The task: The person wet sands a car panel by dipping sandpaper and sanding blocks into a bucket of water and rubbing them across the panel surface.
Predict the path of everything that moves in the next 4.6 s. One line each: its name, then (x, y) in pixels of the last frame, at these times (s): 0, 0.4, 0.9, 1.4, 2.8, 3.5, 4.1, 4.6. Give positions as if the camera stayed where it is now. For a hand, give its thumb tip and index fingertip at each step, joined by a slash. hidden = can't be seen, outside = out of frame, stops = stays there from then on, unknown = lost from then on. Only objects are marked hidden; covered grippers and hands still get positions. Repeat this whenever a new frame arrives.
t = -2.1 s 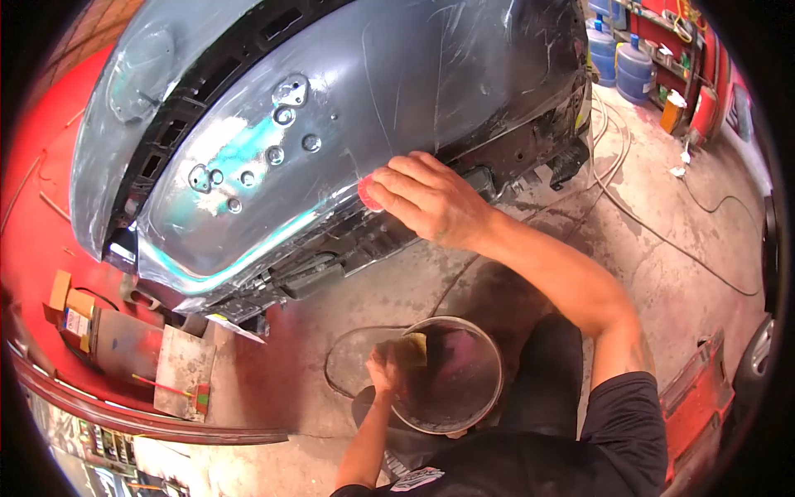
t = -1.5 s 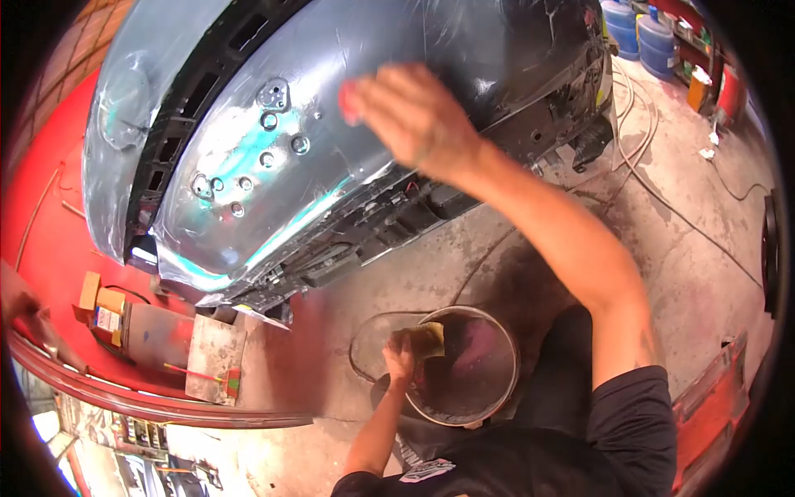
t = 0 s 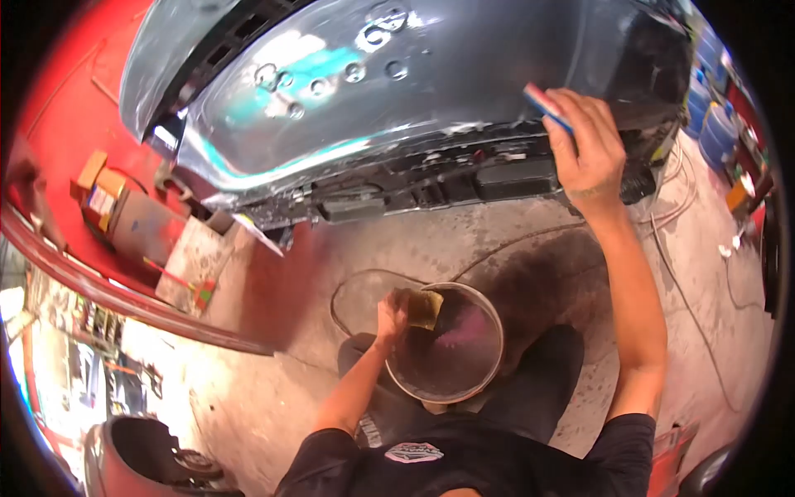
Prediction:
red and blue sanding block: (548, 109) (495, 81) (293, 217) (470, 81) (198, 179) (342, 177) (433, 319) (424, 314)
left hand: (407, 297)/(405, 295) (408, 294)/(405, 295) (405, 300)/(402, 297) (404, 297)/(400, 295) (405, 302)/(402, 298) (403, 303)/(400, 300) (399, 303)/(399, 301) (408, 316)/(415, 308)
right hand: (551, 118)/(554, 93) (504, 90)/(496, 68) (302, 228)/(299, 219) (462, 83)/(458, 60) (200, 176)/(200, 174) (366, 168)/(337, 172) (437, 322)/(443, 302) (422, 321)/(429, 302)

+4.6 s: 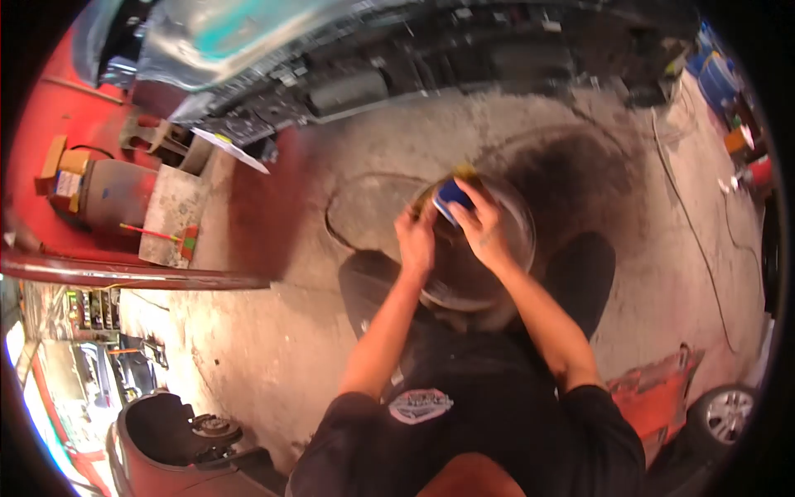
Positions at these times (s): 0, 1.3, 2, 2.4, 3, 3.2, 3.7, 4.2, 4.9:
red and blue sanding block: (453, 200) (448, 221) (451, 230) (417, 185) (326, 80) (240, 24) (193, 50) (201, 55) (188, 76)
yellow-backed gray sandpaper: (450, 184) (447, 218) (451, 230) (416, 183) (322, 74) (238, 20) (191, 48) (200, 54) (186, 75)
left hand: (432, 205)/(439, 196) (449, 231)/(435, 209) (454, 235)/(425, 207) (420, 226)/(407, 206) (415, 208)/(412, 199) (415, 209)/(412, 199) (424, 199)/(422, 190) stops
right hand: (453, 208)/(458, 185) (460, 218)/(454, 211) (453, 227)/(449, 221) (467, 252)/(477, 238) (346, 88)/(312, 70) (267, 21)/(225, 32) (215, 40)/(187, 54) (230, 49)/(194, 66) (205, 78)/(181, 84)

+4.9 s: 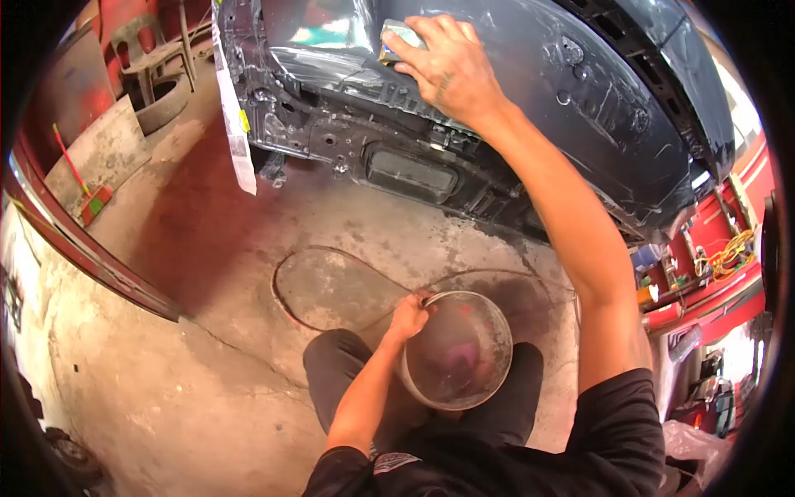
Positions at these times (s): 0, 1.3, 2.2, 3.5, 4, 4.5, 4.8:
red and blue sanding block: (402, 43) (404, 53) (397, 31) (458, 70) (471, 41) (484, 13) (514, 65)
yellow-backed gray sandpaper: (402, 40) (405, 49) (398, 29) (459, 68) (472, 39) (485, 11) (515, 63)
right hand: (407, 66)/(389, 40) (402, 74)/(392, 43) (385, 54)/(389, 28) (451, 102)/(451, 75) (473, 67)/(483, 49) (473, 28)/(482, 2) (494, 80)/(507, 55)

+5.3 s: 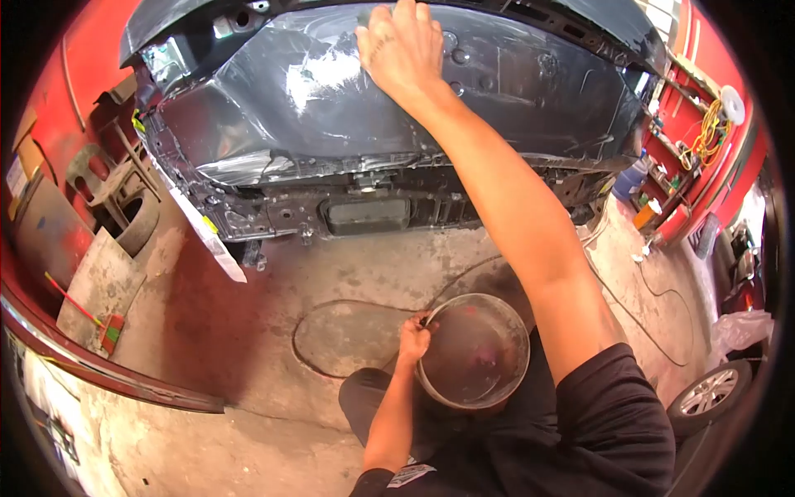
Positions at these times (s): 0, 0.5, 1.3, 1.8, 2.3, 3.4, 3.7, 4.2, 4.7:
red and blue sanding block: (373, 25) (391, 60) (375, 43) (384, 36) (315, 29) (360, 66) (299, 54) (317, 89) (389, 125)
yellow-backed gray sandpaper: (371, 22) (391, 57) (375, 40) (384, 33) (314, 27) (359, 63) (298, 52) (316, 87) (389, 123)
right hand: (365, 34)/(382, 14) (375, 81)/(396, 58) (364, 64)/(361, 38) (375, 51)/(360, 30) (314, 48)/(300, 29) (365, 87)/(354, 66) (311, 71)/(294, 53) (332, 103)/(312, 89) (418, 135)/(388, 123)

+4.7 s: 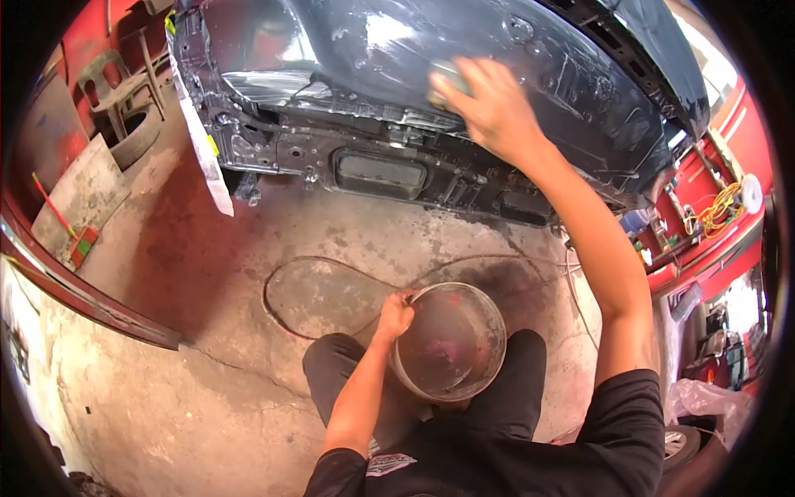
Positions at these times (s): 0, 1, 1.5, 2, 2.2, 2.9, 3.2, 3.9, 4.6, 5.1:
red and blue sanding block: (447, 86) (410, 55) (417, 15) outside (449, 77) (349, 50) (304, 5) outside (434, 85) (432, 85)
yellow-backed gray sandpaper: (447, 83) (410, 53) (417, 12) outside (449, 75) (349, 47) (304, 2) outside (434, 82) (432, 83)
right hand: (471, 105)/(448, 83) (428, 80)/(398, 52) (409, 29)/(402, 2) outside (447, 95)/(435, 69) (341, 64)/(336, 36) (306, 26)/outside (327, 6)/outside (445, 99)/(415, 73) (442, 101)/(414, 78)

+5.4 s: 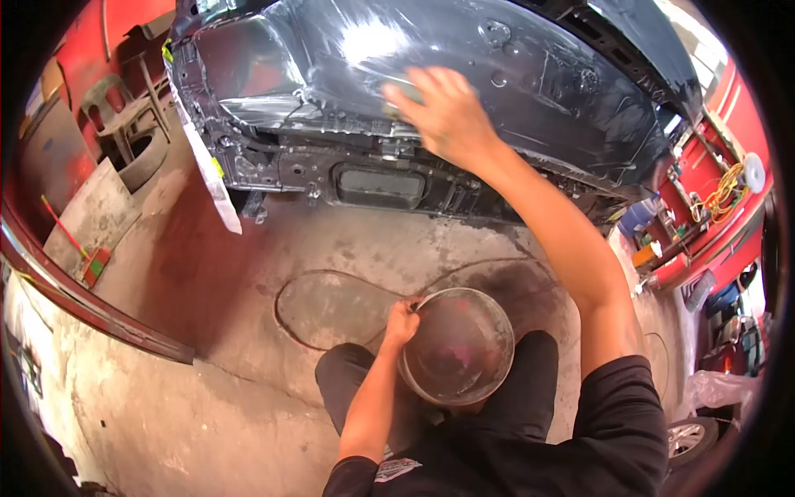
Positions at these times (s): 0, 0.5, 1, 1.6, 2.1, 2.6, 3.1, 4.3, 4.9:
red and blue sanding block: (402, 98) (463, 104) (438, 57) (453, 223) (445, 307) (457, 330) (461, 331) (455, 333) (449, 330)
yellow-backed gray sandpaper: (402, 96) (463, 102) (438, 55) (451, 222) (443, 307) (447, 339) (441, 347) (459, 340) (481, 339)
left hand: (424, 314)/(424, 301) (423, 311)/(425, 298) (423, 314)/(423, 302) (420, 311)/(420, 298) (449, 310)/(440, 309) (443, 335)/(445, 329) (426, 334)/(423, 317) (455, 334)/(450, 327) (453, 329)/(444, 317)
right hand: (420, 113)/(394, 89) (450, 111)/(443, 83) (425, 74)/(426, 49) (459, 247)/(457, 214) (450, 322)/(451, 294) (455, 338)/(454, 324) (465, 331)/(455, 327) (459, 343)/(463, 344) (483, 341)/(483, 341)

